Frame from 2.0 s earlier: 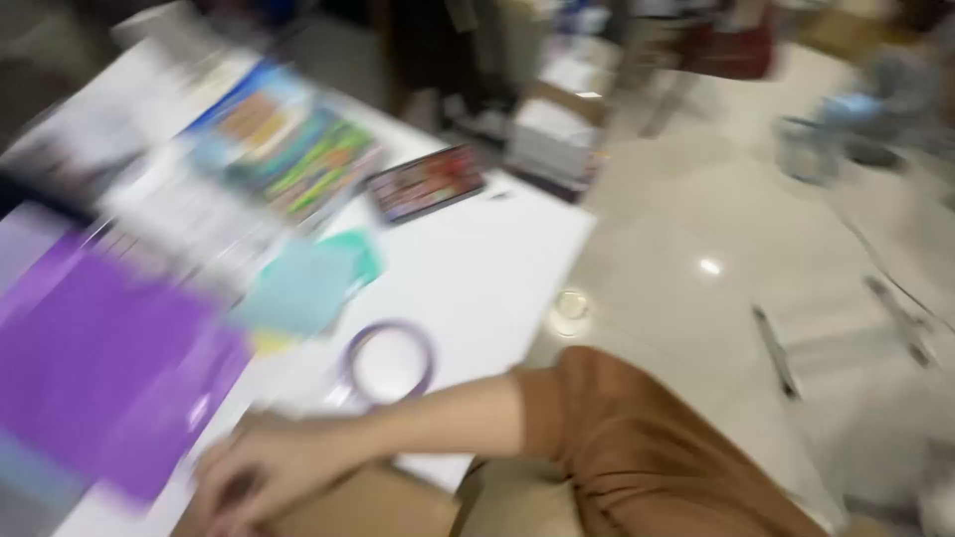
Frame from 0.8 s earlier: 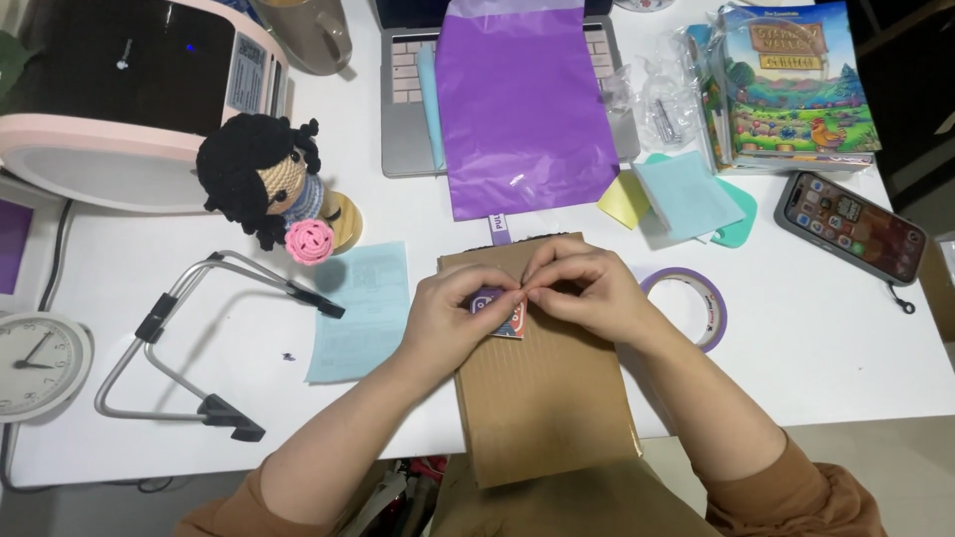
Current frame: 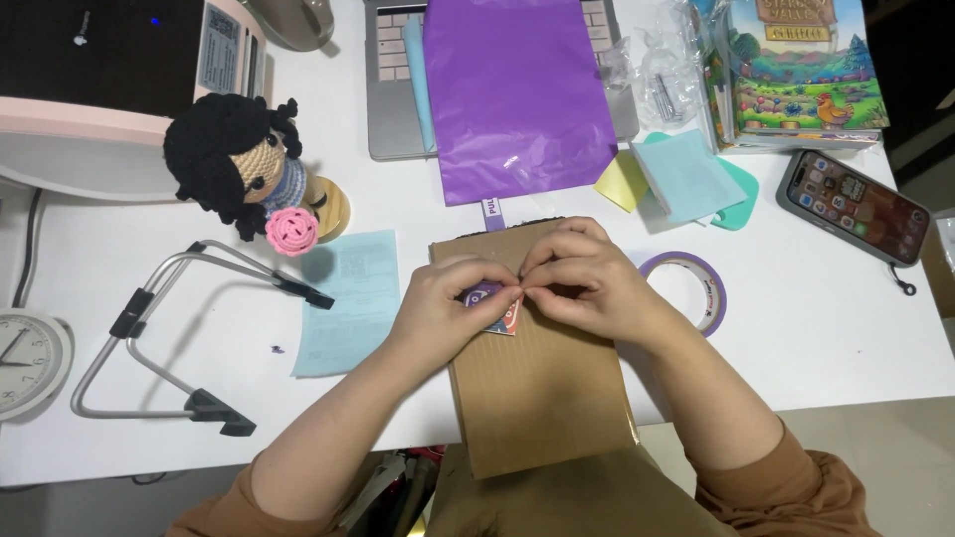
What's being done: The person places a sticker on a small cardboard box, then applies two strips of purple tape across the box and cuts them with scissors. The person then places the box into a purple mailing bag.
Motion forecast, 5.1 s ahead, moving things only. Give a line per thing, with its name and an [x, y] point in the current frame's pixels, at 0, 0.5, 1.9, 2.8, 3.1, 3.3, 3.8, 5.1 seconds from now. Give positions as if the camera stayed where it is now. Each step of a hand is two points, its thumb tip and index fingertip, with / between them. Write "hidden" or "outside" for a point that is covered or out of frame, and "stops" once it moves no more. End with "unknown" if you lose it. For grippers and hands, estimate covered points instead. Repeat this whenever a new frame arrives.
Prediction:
square portrait sticker: [492, 306] [493, 308] hidden hidden hidden hidden hidden [518, 317]
left hand: [517, 291]/[517, 286] [517, 290]/[519, 284] [522, 307]/[536, 303] [526, 304]/[539, 299] [524, 305]/[538, 296] [524, 304]/[538, 297] [526, 300]/[540, 300] [515, 296]/[518, 293]
right hand: [524, 291]/[524, 292] [527, 291]/[521, 292] [536, 310]/[533, 304] [535, 306]/[531, 304] [535, 304]/[532, 303] [536, 304]/[531, 301] [532, 304]/[528, 301] [537, 295]/[533, 300]

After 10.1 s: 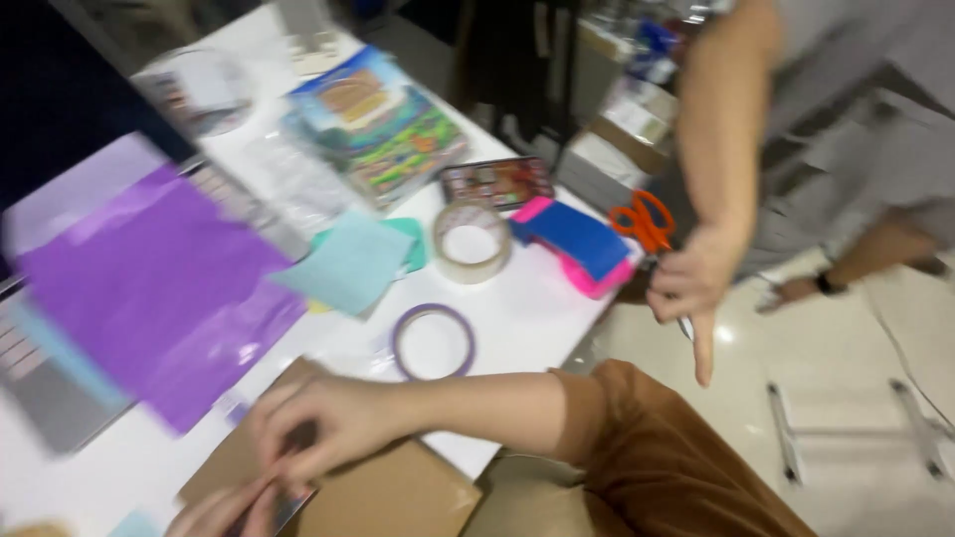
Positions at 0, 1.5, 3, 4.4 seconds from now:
square portrait sticker: hidden hidden [300, 488] [288, 504]
left hand: [272, 481]/[264, 476] [235, 519]/[245, 491] outside outside
right hand: [277, 478]/[272, 479] [249, 474]/[250, 479] [335, 451]/[343, 445] [333, 474]/[345, 469]

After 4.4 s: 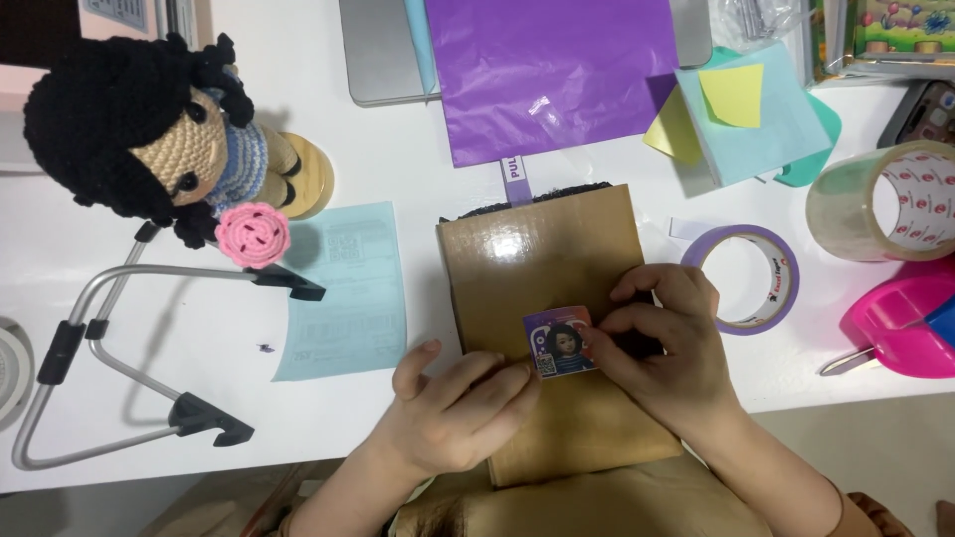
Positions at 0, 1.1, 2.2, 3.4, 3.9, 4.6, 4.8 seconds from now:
square portrait sticker: [561, 342] [567, 334] [575, 331] [574, 359] [574, 359] [577, 345] [580, 358]
left hand: [512, 379]/[523, 384] [535, 361]/[526, 381] [532, 356]/[536, 372] [509, 393]/[483, 331] [510, 395]/[490, 329] [529, 390]/[452, 310] [548, 409]/[447, 319]
right hand: [583, 333]/[601, 342] [585, 322]/[612, 339] [667, 288]/[664, 283] [582, 411]/[570, 322] [570, 428]/[535, 372] [627, 361]/[665, 267] [610, 380]/[686, 254]

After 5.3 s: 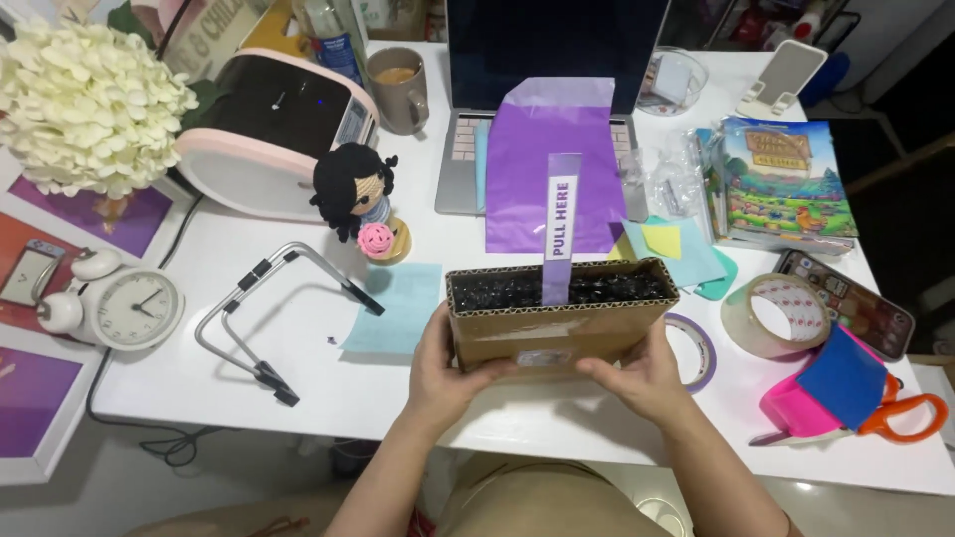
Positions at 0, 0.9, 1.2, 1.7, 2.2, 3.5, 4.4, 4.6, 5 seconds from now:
small brown cardboard box: [555, 325] [540, 272] [545, 308] [547, 318] [550, 320] [539, 310] [583, 306] [578, 308] [576, 310]
square portrait sticker: [543, 357] [533, 277] [543, 322] [554, 334] [559, 337] [532, 326] [570, 338] [569, 340] [568, 348]
left hand: [517, 372]/[468, 293] [461, 309]/[439, 275] [463, 323]/[445, 285] [495, 352]/[446, 298] [499, 350]/[453, 299] [460, 329]/[437, 294] [543, 367]/[490, 288] [544, 353]/[497, 296] [544, 373]/[507, 306]
right hand: [586, 368]/[619, 317] [660, 339]/[588, 292] [680, 296]/[659, 309] [683, 296]/[673, 308] [703, 286]/[696, 307] [745, 343]/[697, 268] [613, 330]/[658, 276] [594, 343]/[659, 283] [607, 360]/[652, 306]

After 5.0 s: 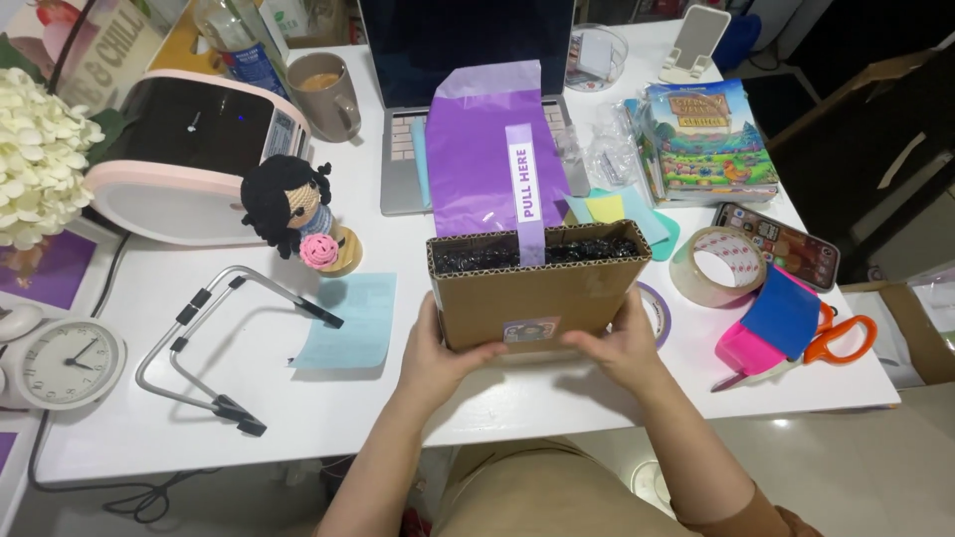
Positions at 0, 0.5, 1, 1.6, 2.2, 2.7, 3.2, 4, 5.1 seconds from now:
small brown cardboard box: [534, 292] [529, 317] [524, 313] [528, 324] [538, 316] [536, 314] [534, 312] [492, 304] [486, 338]
square portrait sticker: [530, 330] [529, 349] [526, 344] [530, 352] [539, 344] [534, 347] [535, 342] [490, 300] [485, 333]
purple tape roll: [646, 316] [646, 316] [646, 316] [646, 316] [646, 316] [646, 316] [646, 316] [615, 319] [582, 382]
left hand: [509, 358]/[463, 299] [503, 359]/[476, 301] [502, 360]/[474, 318] [459, 355]/[440, 258] [463, 275]/[459, 257] [446, 271]/[426, 246] [427, 335]/[386, 223] [476, 339]/[463, 314] [523, 451]/[484, 336]
right hand: [570, 335]/[605, 277] [544, 299]/[539, 267] [541, 251]/[537, 258] [557, 255]/[552, 261] [560, 265]/[553, 253] [618, 273]/[624, 272] [629, 247]/[632, 245] [595, 275]/[592, 261] [642, 405]/[624, 375]

